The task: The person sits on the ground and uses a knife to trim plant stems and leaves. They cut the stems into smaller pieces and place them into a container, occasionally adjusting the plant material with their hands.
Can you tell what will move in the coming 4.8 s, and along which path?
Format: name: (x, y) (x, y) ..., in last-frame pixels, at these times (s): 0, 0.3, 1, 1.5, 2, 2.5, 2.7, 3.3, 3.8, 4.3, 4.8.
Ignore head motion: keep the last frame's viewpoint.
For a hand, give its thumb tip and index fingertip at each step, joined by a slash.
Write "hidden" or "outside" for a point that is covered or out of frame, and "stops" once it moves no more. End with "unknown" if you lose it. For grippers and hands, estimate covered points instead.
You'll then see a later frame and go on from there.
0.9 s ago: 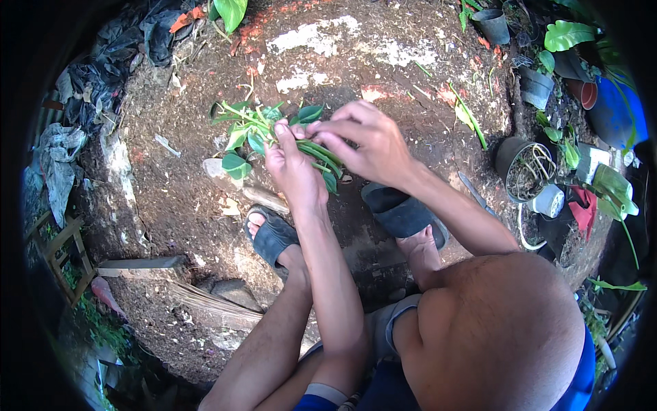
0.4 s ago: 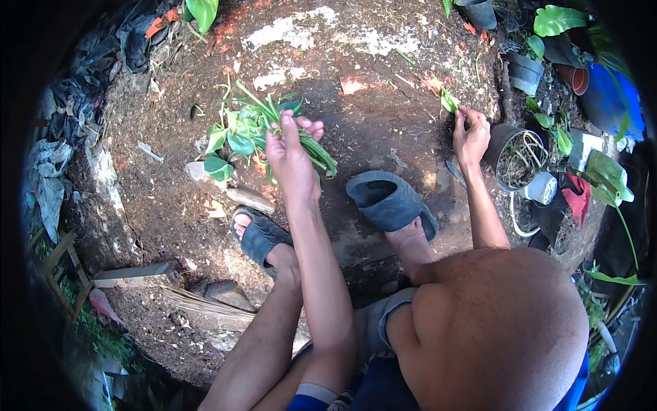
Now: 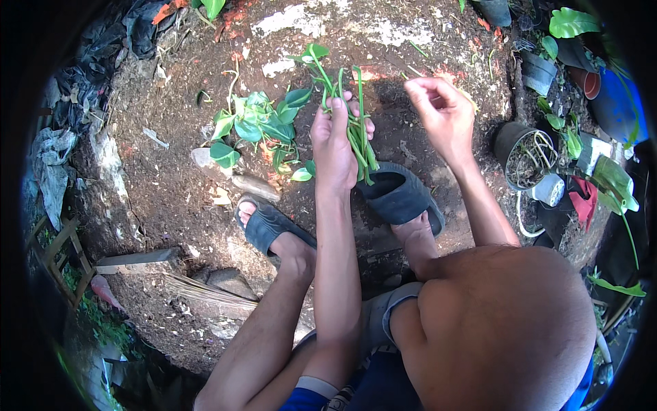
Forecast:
bunch of green leafy stems: (345, 118) (336, 122) (362, 118) (363, 119) (375, 123) (368, 110) (333, 95) (329, 115) stops
long thick green stem: (361, 113) (341, 130) (398, 146) (379, 131) (380, 143) (367, 133) (359, 126) (360, 128) (355, 126) stops
pale green leaf cutting: (469, 100) (458, 98) (342, 118) (360, 133) (368, 140) (361, 127) (334, 112) (325, 116) stops
left hand: (333, 98)/(347, 94) (316, 101)/(336, 97) (357, 103)/(363, 98) (376, 131)/(352, 130) (380, 151)/(361, 145) (374, 124)/(360, 124) (353, 100)/(356, 104) (342, 104)/(349, 105) (336, 104)/(347, 104) (331, 103)/(342, 102) (333, 103)/(342, 101)
right hand: (409, 92)/(410, 85) (458, 100)/(462, 90) (425, 71)/(414, 67) (416, 76)/(421, 74) (420, 81)/(425, 79) (426, 76)/(430, 75) (408, 88)/(409, 88) (384, 100)/(388, 97) (405, 79)/(412, 78) (379, 95)/(382, 91) (410, 52)/(418, 51)

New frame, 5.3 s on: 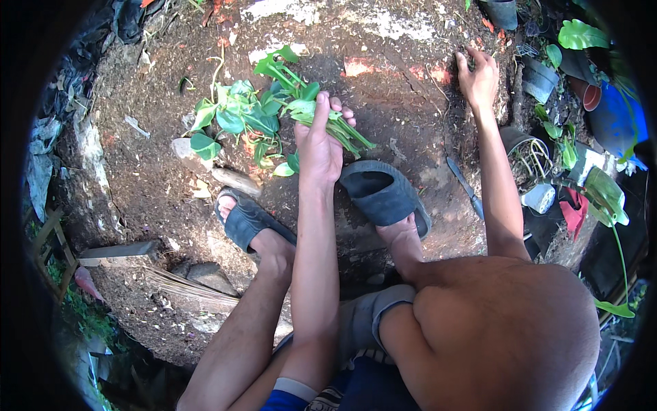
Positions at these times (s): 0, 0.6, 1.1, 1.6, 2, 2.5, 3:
bunch of green leafy stems: (315, 107) (319, 106) (323, 101) (320, 102) (343, 100) (447, 96) (469, 179)
left hand: (321, 95)/(327, 94) (322, 93)/(332, 91) (328, 93)/(335, 89) (324, 96)/(332, 89) (336, 83)/(353, 77) (468, 133)/(466, 127) (472, 200)/(459, 170)
right hand: (458, 52)/(465, 46) (464, 62)/(469, 55) (483, 58)/(488, 55) (488, 73)/(492, 74) (382, 119)/(387, 113) (440, 122)/(445, 82) (472, 201)/(465, 193)

